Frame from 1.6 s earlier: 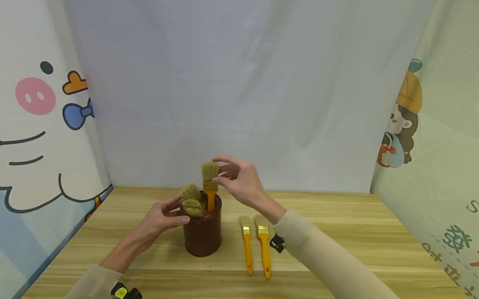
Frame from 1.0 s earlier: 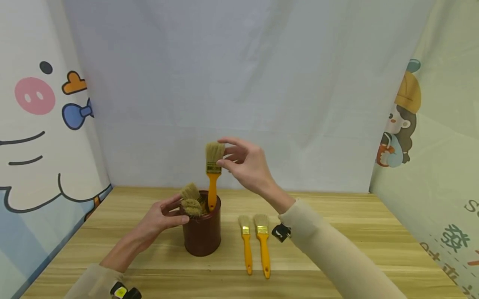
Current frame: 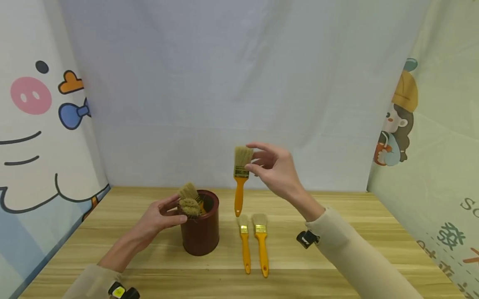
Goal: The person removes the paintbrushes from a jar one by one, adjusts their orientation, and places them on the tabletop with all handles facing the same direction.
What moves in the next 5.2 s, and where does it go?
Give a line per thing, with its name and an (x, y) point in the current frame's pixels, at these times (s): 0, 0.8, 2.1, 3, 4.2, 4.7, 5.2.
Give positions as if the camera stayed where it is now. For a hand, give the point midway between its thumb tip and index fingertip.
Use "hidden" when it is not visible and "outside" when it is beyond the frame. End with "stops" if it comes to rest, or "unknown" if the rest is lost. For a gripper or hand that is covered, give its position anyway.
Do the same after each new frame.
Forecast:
yellow-handled paintbrush: (240, 180) (273, 210) (285, 239) (282, 242) stops
right hand: (242, 156) (267, 183) (278, 206) (275, 213) stops

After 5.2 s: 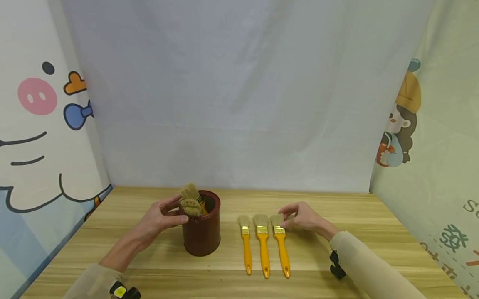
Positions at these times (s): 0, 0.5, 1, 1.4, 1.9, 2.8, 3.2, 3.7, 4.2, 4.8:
yellow-handled paintbrush: (281, 243) (282, 243) (279, 261) stops
yellow-handled paintbrush: (192, 194) (192, 194) (192, 194) (192, 194) (192, 194) (192, 194) (192, 194) (202, 200) stops
right hand: (274, 215) (275, 215) (271, 207) (260, 206) (243, 201) (196, 186) (192, 189) (199, 187) (199, 190) (199, 186)

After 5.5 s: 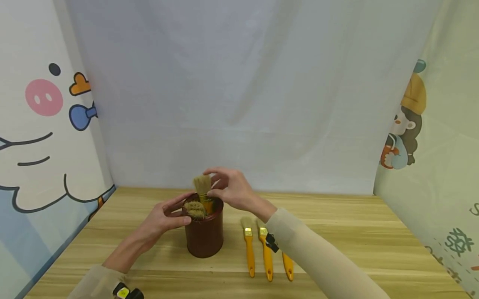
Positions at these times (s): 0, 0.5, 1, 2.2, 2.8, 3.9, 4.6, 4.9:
yellow-handled paintbrush: (207, 203) (208, 199) (209, 193) (219, 170) (242, 177) (284, 211) (301, 224) (304, 230)
right hand: (204, 182) (205, 176) (208, 170) (221, 147) (243, 154) (282, 186) (298, 195) (300, 199)

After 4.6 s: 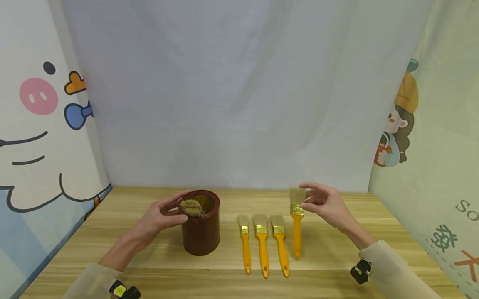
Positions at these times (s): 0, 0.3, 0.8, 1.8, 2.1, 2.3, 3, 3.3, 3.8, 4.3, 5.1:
yellow-handled paintbrush: (297, 221) (300, 227) (300, 235) (295, 238) (294, 238) (294, 239) (294, 238) (294, 238) (294, 238) (296, 242) (296, 242)
right hand: (294, 193) (296, 197) (296, 205) (290, 214) (290, 215) (289, 215) (289, 216) (289, 215) (288, 215) (289, 215) (275, 196)

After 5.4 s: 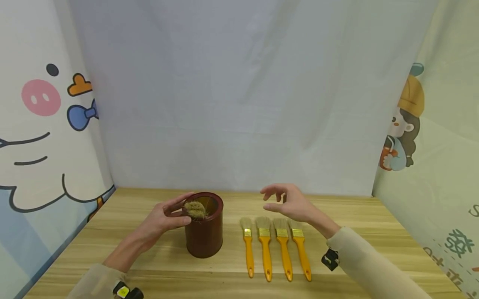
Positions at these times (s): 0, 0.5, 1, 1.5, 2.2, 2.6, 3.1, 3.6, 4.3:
yellow-handled paintbrush: (195, 208) (195, 208) (195, 208) (194, 206) (202, 205) stops
right hand: (258, 198) (223, 197) (205, 200) (195, 204) (199, 189) (199, 188) (201, 188) (200, 190) (202, 186)

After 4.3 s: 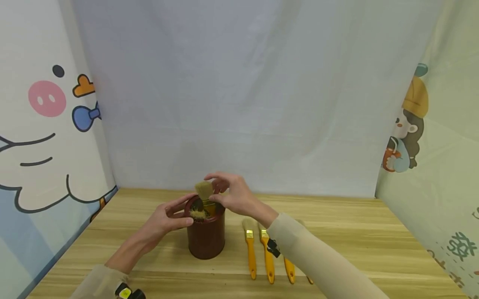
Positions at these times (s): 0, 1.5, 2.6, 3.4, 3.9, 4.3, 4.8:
yellow-handled paintbrush: (209, 204) (214, 184) (246, 186) (282, 211) (306, 221) (320, 235) (322, 242)
right hand: (206, 187) (212, 160) (246, 160) (280, 184) (302, 193) (313, 202) (313, 211)

